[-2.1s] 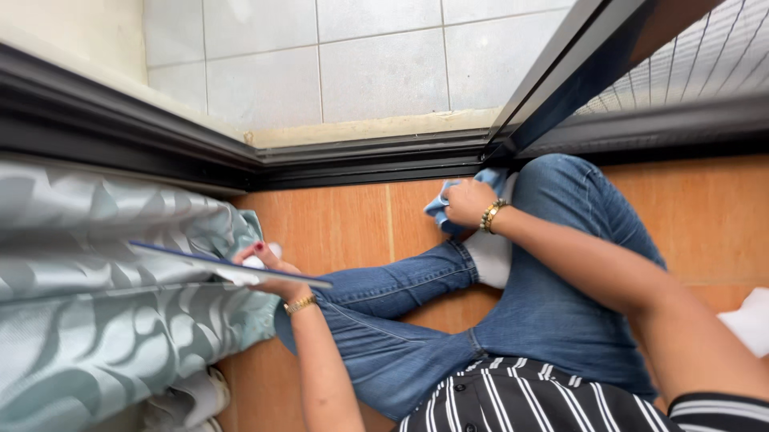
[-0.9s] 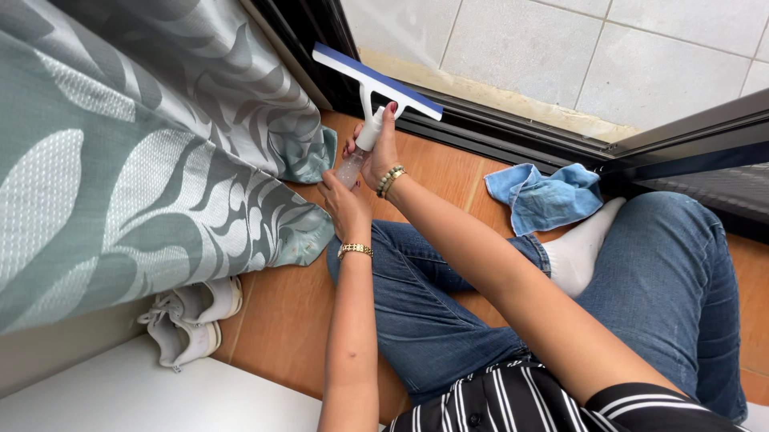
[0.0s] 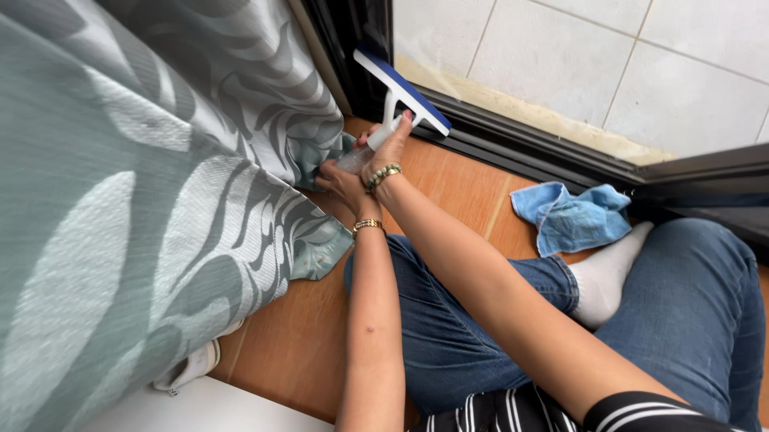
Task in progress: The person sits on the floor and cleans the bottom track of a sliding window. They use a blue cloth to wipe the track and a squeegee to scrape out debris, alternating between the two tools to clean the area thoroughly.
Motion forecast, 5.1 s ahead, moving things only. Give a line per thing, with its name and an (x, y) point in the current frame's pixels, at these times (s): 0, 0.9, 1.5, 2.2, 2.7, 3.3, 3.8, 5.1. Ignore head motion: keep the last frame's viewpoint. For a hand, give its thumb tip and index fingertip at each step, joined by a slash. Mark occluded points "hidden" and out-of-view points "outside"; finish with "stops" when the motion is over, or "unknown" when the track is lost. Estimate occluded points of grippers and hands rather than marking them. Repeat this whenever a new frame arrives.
blue and white spray squeegee: (392, 114) (389, 113) (389, 115) (389, 113) (386, 113) (292, 139) (274, 184) (264, 151)
blue cloth: (573, 217) (573, 217) (573, 217) (573, 217) (573, 217) (513, 182) (373, 73) (473, 134)
left hand: (355, 165)/(336, 161) (365, 159)/(332, 154) (364, 159)/(331, 152) (361, 162)/(331, 157) (359, 158)/(331, 151) (335, 114)/(303, 117) (301, 124)/(297, 132) (302, 108)/(275, 112)
right hand: (416, 105)/(373, 128) (417, 99)/(373, 120) (414, 98)/(372, 118) (410, 96)/(371, 118) (431, 193)/(447, 176) (508, 196)/(526, 202) (354, 98)/(362, 95) (453, 149)/(451, 142)

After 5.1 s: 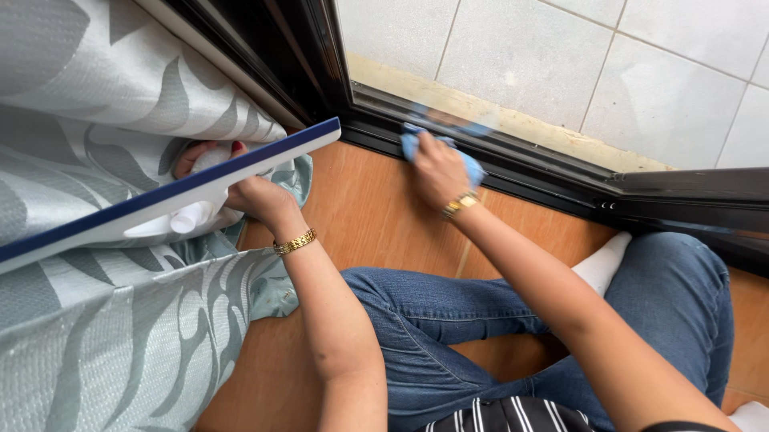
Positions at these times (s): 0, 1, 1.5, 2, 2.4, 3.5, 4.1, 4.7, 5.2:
blue and white spray squeegee: (192, 206) (189, 208) (181, 201) (176, 200) (174, 214) (168, 213) (169, 212) (186, 209) (337, 301)
blue cloth: (442, 156) (375, 141) (531, 193) (445, 169) (401, 146) (413, 146) (452, 156) (621, 217) (614, 284)
left hand: (237, 148)/(202, 156) (228, 141)/(200, 147) (225, 150)/(190, 156) (230, 148)/(194, 155) (233, 149)/(207, 152) (229, 151)/(201, 154) (227, 158)/(198, 159) (247, 160)/(219, 157) (422, 250)/(395, 244)
right hand: (422, 169)/(419, 161) (316, 123)/(312, 117) (491, 181)/(494, 181) (406, 162)/(405, 157) (360, 146)/(356, 139) (361, 140)/(353, 113) (405, 151)/(385, 121) (574, 214)/(578, 198) (580, 250)/(560, 241)

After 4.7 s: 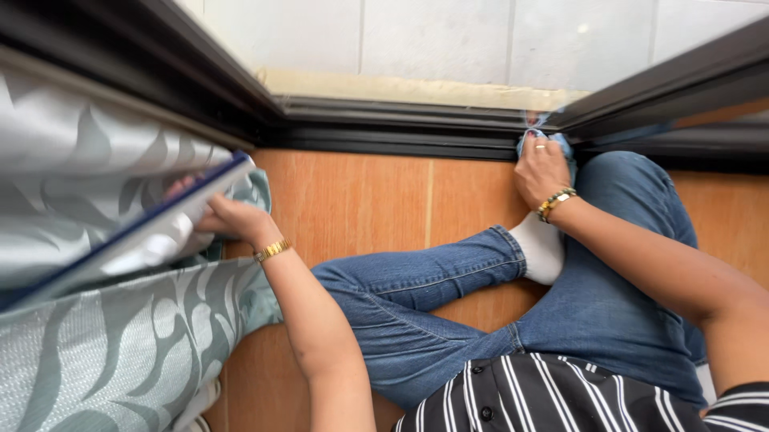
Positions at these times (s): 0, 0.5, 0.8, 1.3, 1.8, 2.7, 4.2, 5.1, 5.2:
blue and white spray squeegee: (156, 240) (299, 284) (487, 235) (583, 215) (636, 210) (568, 186) (553, 209) (588, 234) (579, 239)
blue cloth: (548, 151) (509, 198) (509, 224) (523, 229) (384, 247) (165, 95) (290, 144) (439, 151) (399, 146)
left hand: (199, 186)/(174, 189) (365, 223)/(341, 225) (538, 257)/(512, 232) (560, 272)/(525, 250) (339, 255)/(332, 261) (212, 95)/(209, 101) (309, 133)/(307, 134) (441, 143)/(446, 145) (398, 143)/(403, 146)
right hand: (517, 161)/(517, 146) (519, 190)/(502, 187) (524, 211)/(506, 210) (550, 278)/(542, 243) (589, 264)/(580, 244) (554, 249)/(544, 243) (545, 259)/(536, 243) (577, 259)/(576, 261) (571, 265)/(568, 264)

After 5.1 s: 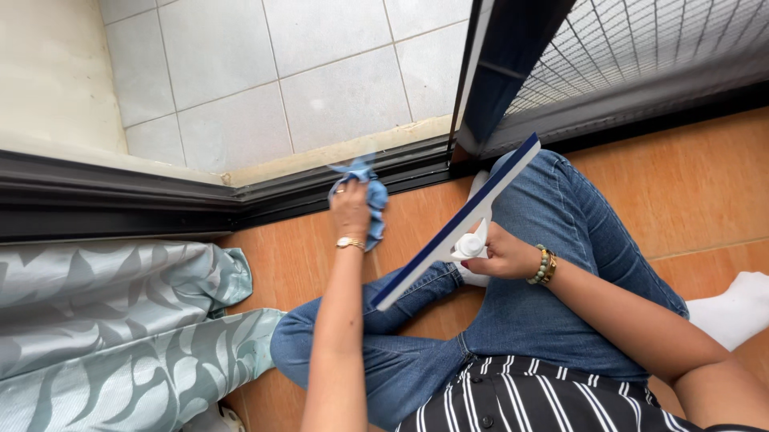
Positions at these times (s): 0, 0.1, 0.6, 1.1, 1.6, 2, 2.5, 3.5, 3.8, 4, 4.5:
blue and white spray squeegee: (466, 241) (461, 248) (431, 273) (432, 256) (440, 246) (435, 231) (335, 307) (182, 292) (179, 292) (181, 290) (183, 283)
blue cloth: (364, 198) (332, 204) (290, 258) (264, 230) (366, 211) (414, 188) (354, 249) (248, 210) (257, 209) (321, 196) (434, 160)
left hand: (361, 192)/(368, 192) (328, 202)/(335, 202) (276, 264)/(263, 257) (270, 205)/(244, 200) (393, 196)/(369, 174) (427, 215)/(415, 188) (375, 295)/(364, 273) (202, 270)/(211, 276) (202, 271)/(212, 276) (204, 268)/(214, 273) (206, 264)/(216, 271)
right hand: (463, 265)/(463, 267) (459, 272)/(458, 271) (456, 296)/(437, 289) (452, 281)/(441, 276) (454, 279)/(445, 274) (447, 274)/(437, 261) (376, 313)/(348, 297) (248, 235)/(241, 234) (251, 227)/(238, 225) (322, 211)/(309, 206) (425, 185)/(420, 180)

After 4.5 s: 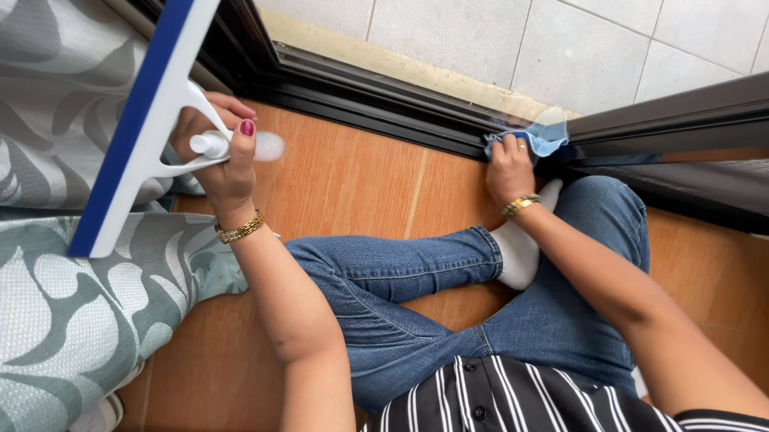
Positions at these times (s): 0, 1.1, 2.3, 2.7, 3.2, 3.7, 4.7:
blue and white spray squeegee: (195, 139) (173, 141) stops
blue cloth: (529, 140) (475, 137) (357, 107) (284, 84) (361, 105) (502, 171) (465, 124)
left hand: (251, 129)/(247, 145) (227, 127)/(233, 137) (209, 119)/(220, 131) (214, 120)/(222, 132) (220, 125)/(222, 140) stops
right hand: (490, 160)/(487, 151) (450, 154)/(445, 150) (329, 114)/(326, 117) (241, 96)/(234, 89) (337, 132)/(331, 124) (508, 165)/(503, 151) (455, 149)/(443, 133)

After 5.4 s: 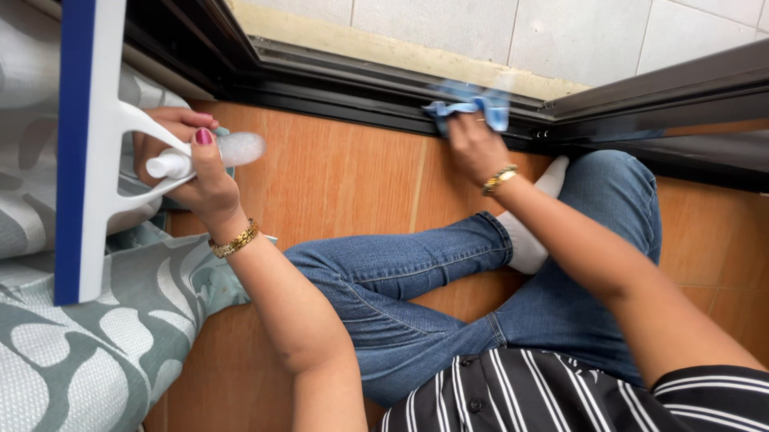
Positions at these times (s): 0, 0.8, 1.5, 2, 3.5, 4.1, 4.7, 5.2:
blue and white spray squeegee: (154, 158) (168, 156) (175, 158) (175, 159) (523, 251) (531, 245) (525, 259) (530, 267)
blue cloth: (469, 114) (401, 109) (406, 108) (285, 88) (502, 268) (516, 264) (561, 299) (543, 289)
left hand: (203, 136)/(207, 147) (214, 137)/(218, 148) (216, 136)/(221, 149) (221, 135)/(226, 149) (527, 284)/(516, 246) (520, 275)/(528, 248) (519, 282)/(524, 268) (530, 291)/(534, 283)
right hand: (461, 134)/(451, 126) (396, 134)/(383, 124) (397, 123)/(381, 118) (268, 114)/(242, 93) (499, 264)/(487, 232) (524, 250)/(513, 256) (574, 283)/(557, 278) (564, 282)/(538, 270)

